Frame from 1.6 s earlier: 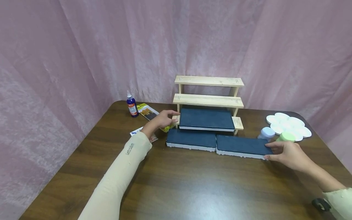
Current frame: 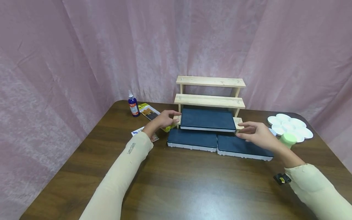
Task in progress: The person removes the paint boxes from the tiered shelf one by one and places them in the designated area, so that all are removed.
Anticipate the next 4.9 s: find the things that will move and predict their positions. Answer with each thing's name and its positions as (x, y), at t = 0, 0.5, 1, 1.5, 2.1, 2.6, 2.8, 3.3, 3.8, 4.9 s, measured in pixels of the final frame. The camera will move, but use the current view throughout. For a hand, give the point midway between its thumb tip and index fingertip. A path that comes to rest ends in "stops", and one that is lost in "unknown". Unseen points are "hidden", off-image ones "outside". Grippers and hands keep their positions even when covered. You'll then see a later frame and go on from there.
dark blue flat paint box: (207, 120) (207, 120) (206, 120) (206, 119) (209, 118) (211, 118) (212, 118) (213, 118) (214, 121) (209, 137)
right hand: (235, 131) (227, 127) (226, 127) (224, 126) (225, 124) (228, 124) (229, 124) (230, 126) (232, 129) (231, 146)

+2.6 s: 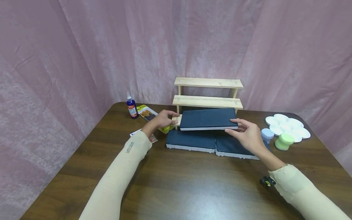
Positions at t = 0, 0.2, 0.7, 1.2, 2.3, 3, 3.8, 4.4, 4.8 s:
dark blue flat paint box: (209, 119) (210, 119) (211, 119) (212, 122) (207, 138) (201, 152) (200, 157) (198, 163) (197, 166)
right hand: (226, 125) (227, 125) (228, 126) (230, 130) (228, 147) (222, 159) (221, 159) (221, 162) (220, 166)

